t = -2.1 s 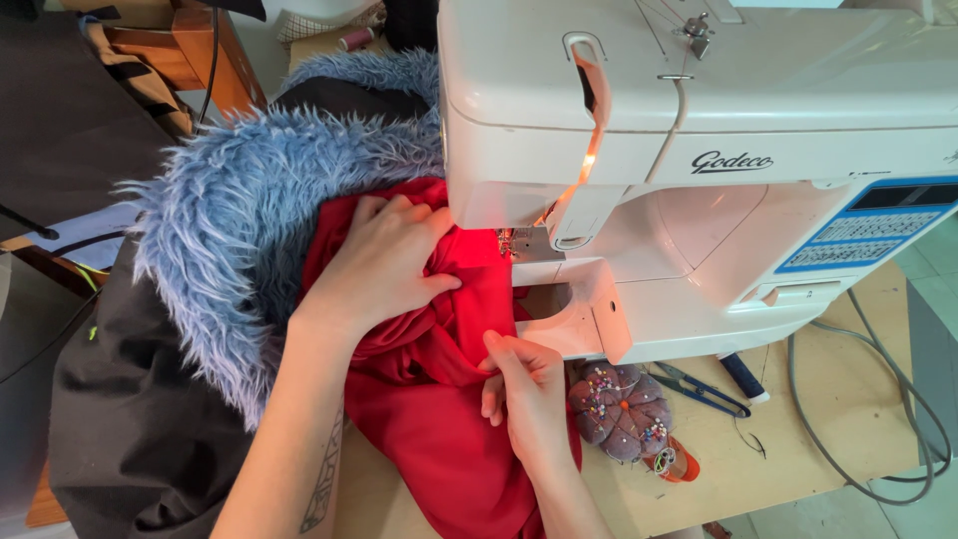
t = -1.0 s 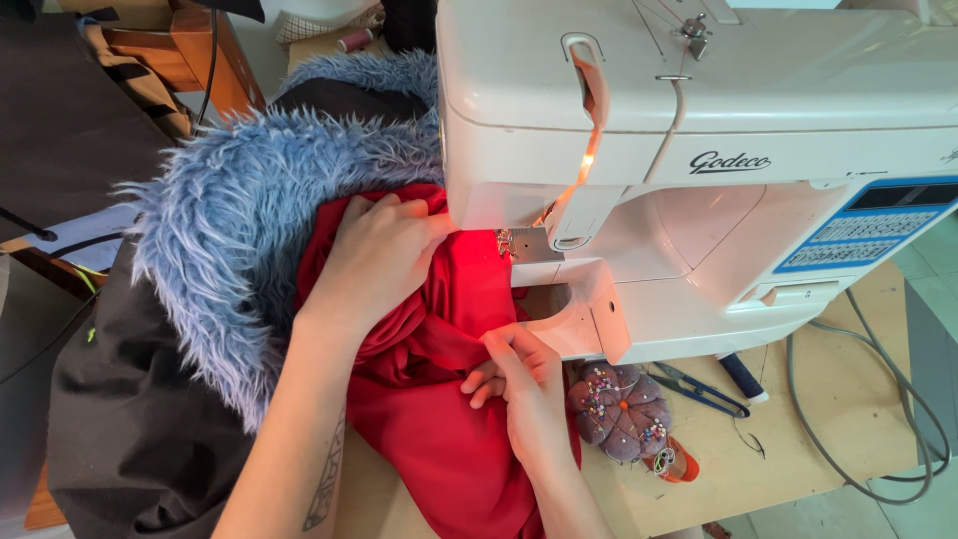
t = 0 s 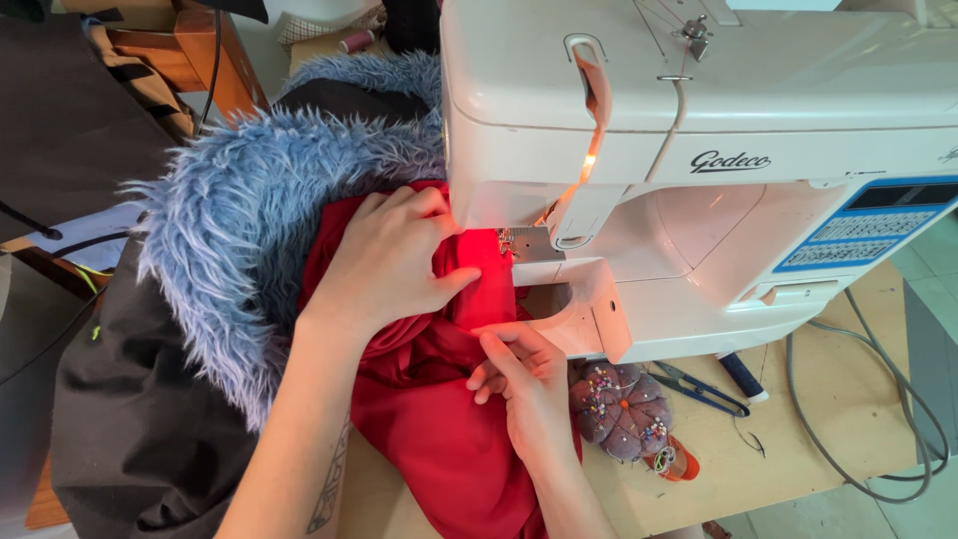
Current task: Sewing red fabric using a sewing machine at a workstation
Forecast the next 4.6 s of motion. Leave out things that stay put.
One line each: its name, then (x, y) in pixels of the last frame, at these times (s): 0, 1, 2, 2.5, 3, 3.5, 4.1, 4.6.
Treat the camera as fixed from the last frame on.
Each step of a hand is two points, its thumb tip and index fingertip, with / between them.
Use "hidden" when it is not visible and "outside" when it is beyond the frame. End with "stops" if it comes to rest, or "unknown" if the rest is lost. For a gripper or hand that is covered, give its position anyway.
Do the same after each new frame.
left hand: (473, 276)/(446, 247) (408, 249)/(441, 236) (406, 236)/(458, 214) (425, 237)/(443, 236) (455, 284)/(465, 236) (447, 260)/(462, 223) (444, 253)/(464, 214) (448, 247)/(468, 241)
right hand: (488, 336)/(477, 335) (500, 342)/(515, 324) (507, 331)/(514, 334) (499, 330)/(502, 351) (479, 349)/(498, 356) (494, 337)/(495, 344) (503, 330)/(507, 348) (513, 329)/(516, 343)

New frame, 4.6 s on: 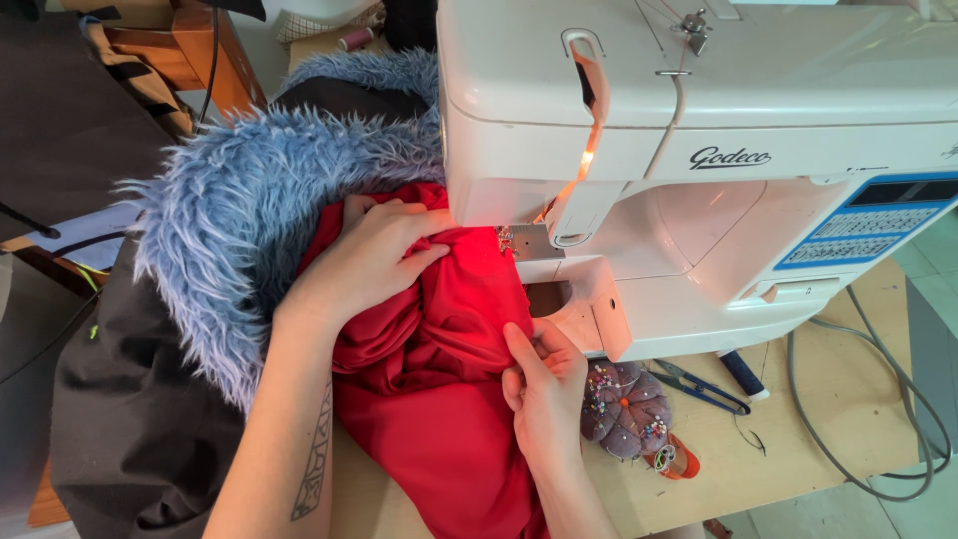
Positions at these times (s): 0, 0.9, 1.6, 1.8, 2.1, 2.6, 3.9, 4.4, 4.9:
left hand: (445, 246)/(465, 239) (429, 231)/(430, 238) (447, 222)/(426, 234) (476, 289)/(442, 229) (468, 276)/(460, 243) (485, 309)/(480, 229) (449, 242)/(475, 226) (483, 285)/(461, 242) (487, 282)/(468, 227)
right hand: (510, 328)/(514, 342) (508, 323)/(510, 347) (512, 323)/(506, 349) (508, 323)/(498, 344) (507, 324)/(503, 356) (508, 323)/(496, 346) (504, 303)/(506, 337) (501, 295)/(481, 312) (501, 279)/(485, 304)

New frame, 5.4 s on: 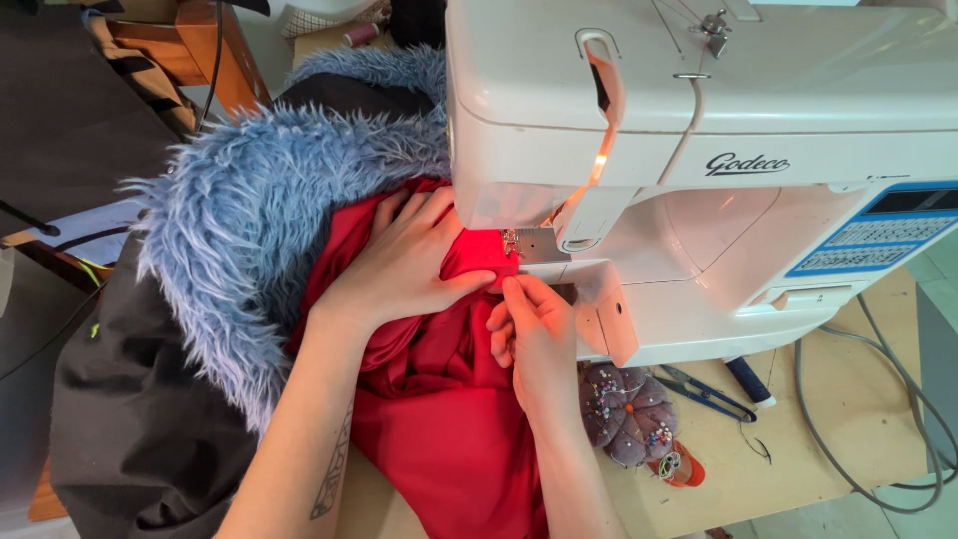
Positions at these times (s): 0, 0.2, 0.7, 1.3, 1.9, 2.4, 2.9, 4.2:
red fabric: (440, 364) (440, 364) (442, 363) (443, 363) (450, 358) (462, 364) (465, 368) (458, 386)
left hand: (487, 278)/(477, 221) (493, 271)/(474, 225) (491, 256)/(473, 222) (478, 250)/(476, 220) (482, 264)/(479, 238) (506, 269)/(483, 238) (505, 266)/(475, 236) (468, 280)/(473, 248)
right hand: (511, 279)/(492, 294) (513, 283)/(490, 292) (511, 288)/(489, 297) (574, 266)/(547, 267) (621, 183)/(602, 183) (589, 200)/(577, 204) (582, 192)/(573, 200) (520, 323)/(516, 329)

